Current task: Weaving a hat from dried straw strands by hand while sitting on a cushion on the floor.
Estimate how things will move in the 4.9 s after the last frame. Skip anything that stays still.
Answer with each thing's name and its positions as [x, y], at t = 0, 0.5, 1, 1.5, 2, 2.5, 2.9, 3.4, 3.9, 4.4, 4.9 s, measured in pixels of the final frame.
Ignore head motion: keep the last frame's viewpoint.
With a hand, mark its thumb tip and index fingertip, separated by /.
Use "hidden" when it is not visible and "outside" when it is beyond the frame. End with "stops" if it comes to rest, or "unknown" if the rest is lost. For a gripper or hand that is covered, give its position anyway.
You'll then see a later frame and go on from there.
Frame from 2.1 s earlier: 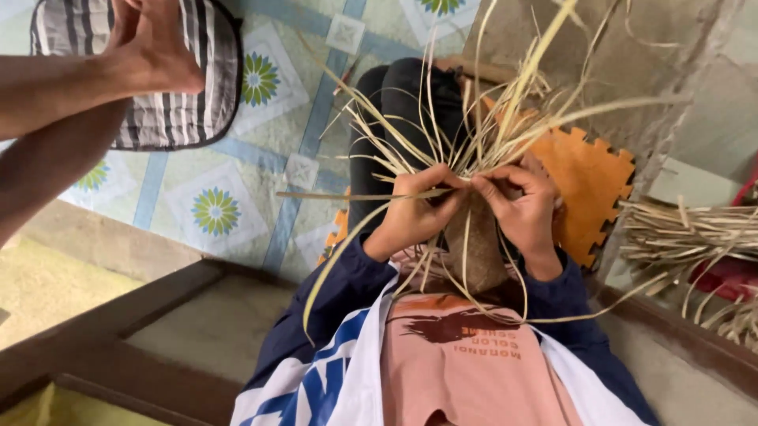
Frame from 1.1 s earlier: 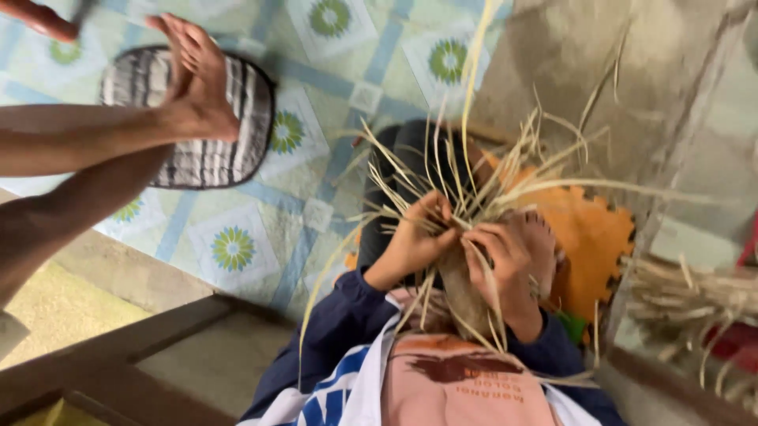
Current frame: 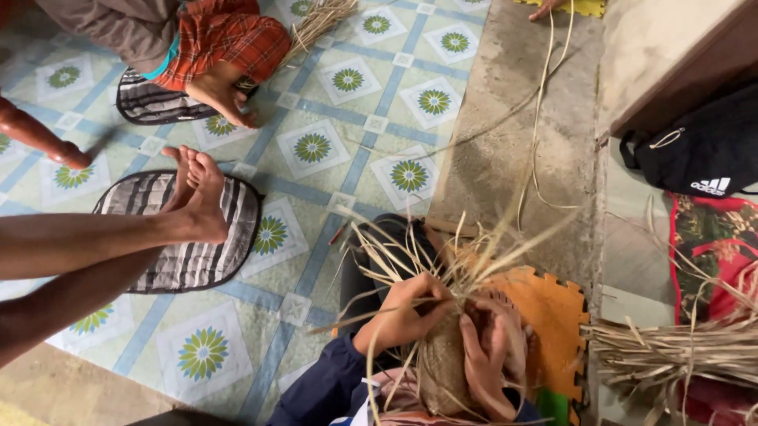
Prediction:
partly woven straw piece with loose strands: [445, 347] [430, 335] [436, 334] [434, 337] [431, 338] [429, 338] [427, 333] [431, 337] [429, 334] [435, 338] [437, 343]
left hand: [452, 304]/[436, 303] [421, 298]/[415, 288] [419, 296]/[425, 288] [422, 291]/[422, 288] [421, 291]/[413, 291] [421, 298]/[414, 289] [423, 298]/[413, 299] [425, 301]/[422, 290] [426, 303]/[425, 299] [423, 302]/[425, 300] [426, 303]/[428, 305]
right hand: [464, 315]/[468, 304] [435, 301]/[442, 292] [430, 298]/[432, 284] [432, 303]/[440, 290] [421, 317]/[422, 307] [411, 342]/[417, 318] [403, 362]/[409, 345] [448, 307]/[445, 304] [432, 302]/[432, 298] [432, 302]/[431, 295] [431, 306]/[435, 302]

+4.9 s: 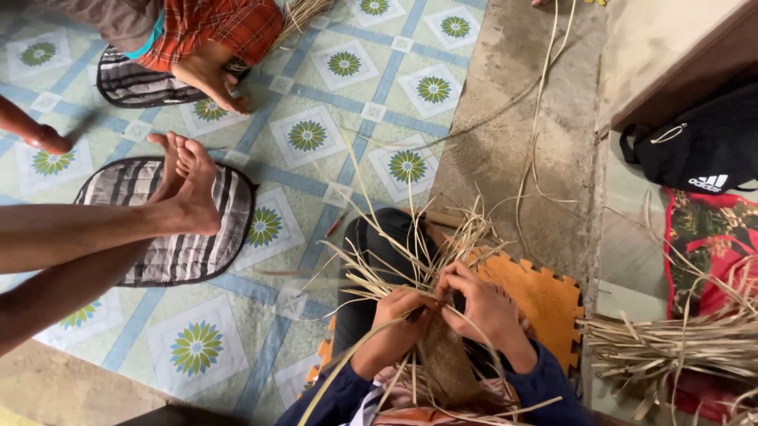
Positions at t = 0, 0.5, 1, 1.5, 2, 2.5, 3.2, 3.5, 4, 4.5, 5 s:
partly woven straw piece with loose strands: [443, 346] [445, 345] [442, 335] [438, 328] [463, 304] [446, 319] [444, 328] [446, 329] [449, 331] [443, 328] [444, 323]
left hand: [432, 304]/[435, 306] [438, 304]/[439, 298] [429, 304]/[438, 302] [427, 283]/[422, 285] [463, 255]/[457, 253] [432, 283]/[431, 279] [444, 290]/[437, 283] [435, 290]/[422, 271] [439, 293]/[427, 271] [430, 289]/[413, 274] [434, 287]/[417, 275]
right hand: [437, 307]/[441, 302] [439, 302]/[436, 304] [404, 377]/[398, 316] [697, 310]/[683, 238] [463, 342]/[494, 265] [443, 285]/[447, 275] [430, 304]/[432, 310] [441, 312]/[442, 299] [446, 291]/[448, 290] [446, 294]/[449, 287] [439, 294]/[444, 282]

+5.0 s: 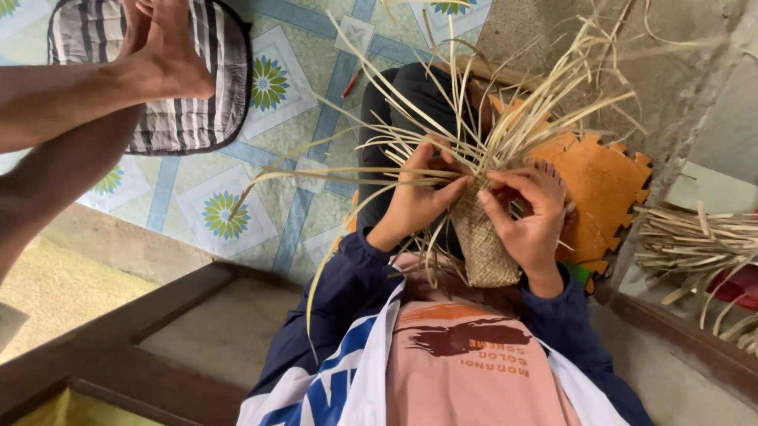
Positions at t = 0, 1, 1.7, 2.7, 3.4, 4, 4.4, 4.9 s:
partly woven straw piece with loose strands: [482, 225] [480, 232] [484, 240] [493, 236] [491, 241] [491, 241] [480, 244] [481, 244]
left hand: [475, 180]/[454, 164] [473, 198]/[462, 182] [477, 204]/[480, 213] [484, 196]/[487, 191] [481, 197]/[486, 185] [471, 195]/[474, 188] [474, 199]/[467, 190] [473, 195]/[456, 179]
right hand: [480, 187]/[490, 172] [485, 196]/[482, 187] [492, 198]/[496, 198] [536, 201]/[617, 145] [493, 194]/[493, 189] [488, 177]/[488, 180] [470, 210]/[468, 210] [479, 195]/[478, 196]

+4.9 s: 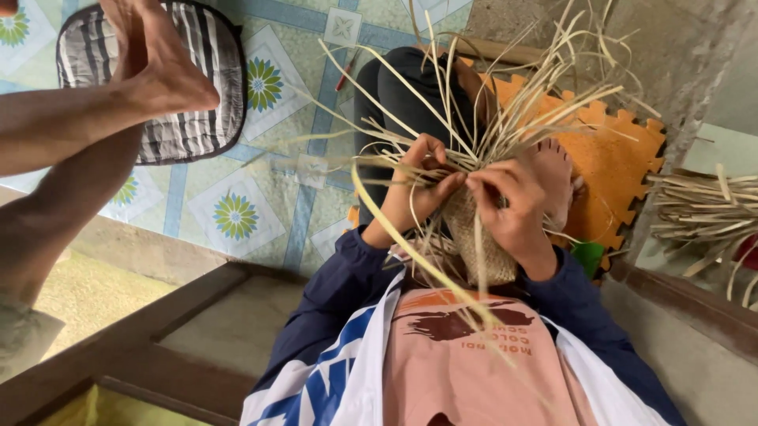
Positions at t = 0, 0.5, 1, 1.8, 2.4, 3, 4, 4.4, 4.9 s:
partly woven straw piece with loose strands: [476, 225] [480, 222] [482, 228] [488, 228] [486, 225] [479, 227] [468, 236] stops
left hand: [465, 176]/[446, 160] [474, 177]/[452, 155] [481, 184]/[458, 160] [477, 184]/[485, 172] [474, 175]/[469, 165] [471, 176]/[455, 158] [482, 178]/[460, 169] [478, 180]/[449, 183] [479, 177]/[467, 179]
right hand: [471, 175]/[470, 176] [477, 174]/[489, 162] [478, 193]/[477, 191] [491, 187]/[484, 179] [485, 170]/[481, 176] [468, 197]/[471, 179] [474, 202]/[479, 189] [469, 204]/[474, 188] [452, 209]/[459, 206]

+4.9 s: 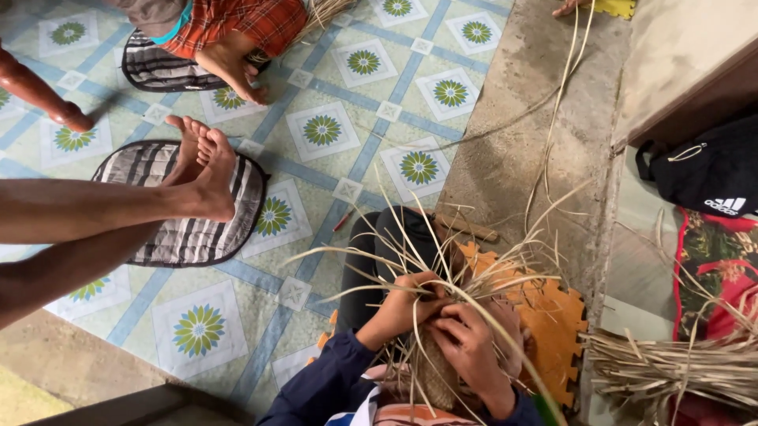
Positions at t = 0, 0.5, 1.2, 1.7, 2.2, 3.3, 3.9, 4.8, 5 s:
left hand: [449, 300]/[441, 300] [450, 300]/[435, 301] [434, 294]/[429, 292] [417, 277]/[426, 290] [337, 225]/[351, 237] [426, 293]/[420, 296] [434, 313]/[435, 304] [439, 307]/[441, 292] [432, 296]/[434, 288]
right hand: [428, 325]/[434, 323] [508, 274]/[524, 269] [438, 300]/[439, 292] [430, 303]/[432, 294] [432, 303]/[439, 300] [410, 319]/[435, 296] [439, 315]/[451, 308] [442, 300]/[439, 291] [444, 295]/[447, 289]

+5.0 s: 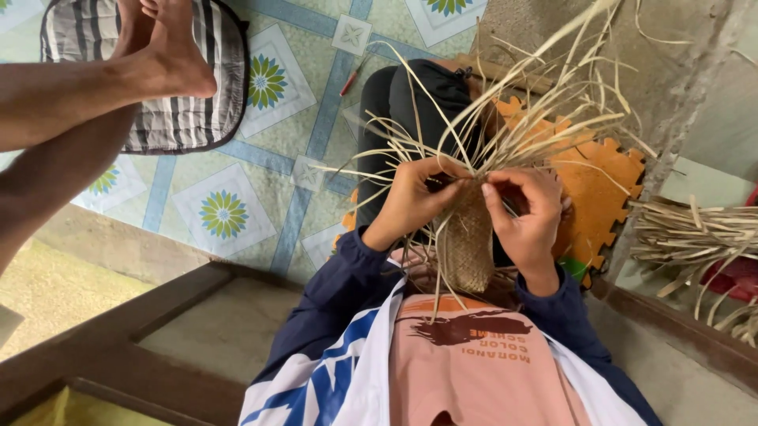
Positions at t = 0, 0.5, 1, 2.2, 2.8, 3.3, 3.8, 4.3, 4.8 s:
left hand: [471, 183]/[473, 173] [457, 183]/[463, 178] [463, 175]/[451, 172] [461, 180]/[437, 167] [465, 190]/[450, 166] [485, 194]/[475, 174] [474, 175]/[454, 156] [475, 179]/[458, 158] [475, 179]/[464, 164]
right hand: [485, 179]/[491, 172] [482, 178]/[486, 179] [449, 210]/[447, 197] [448, 202]/[455, 190] [470, 172]/[478, 177] [497, 194]/[509, 180] [459, 202]/[460, 201] [483, 173]/[503, 175] [465, 199]/[458, 199]

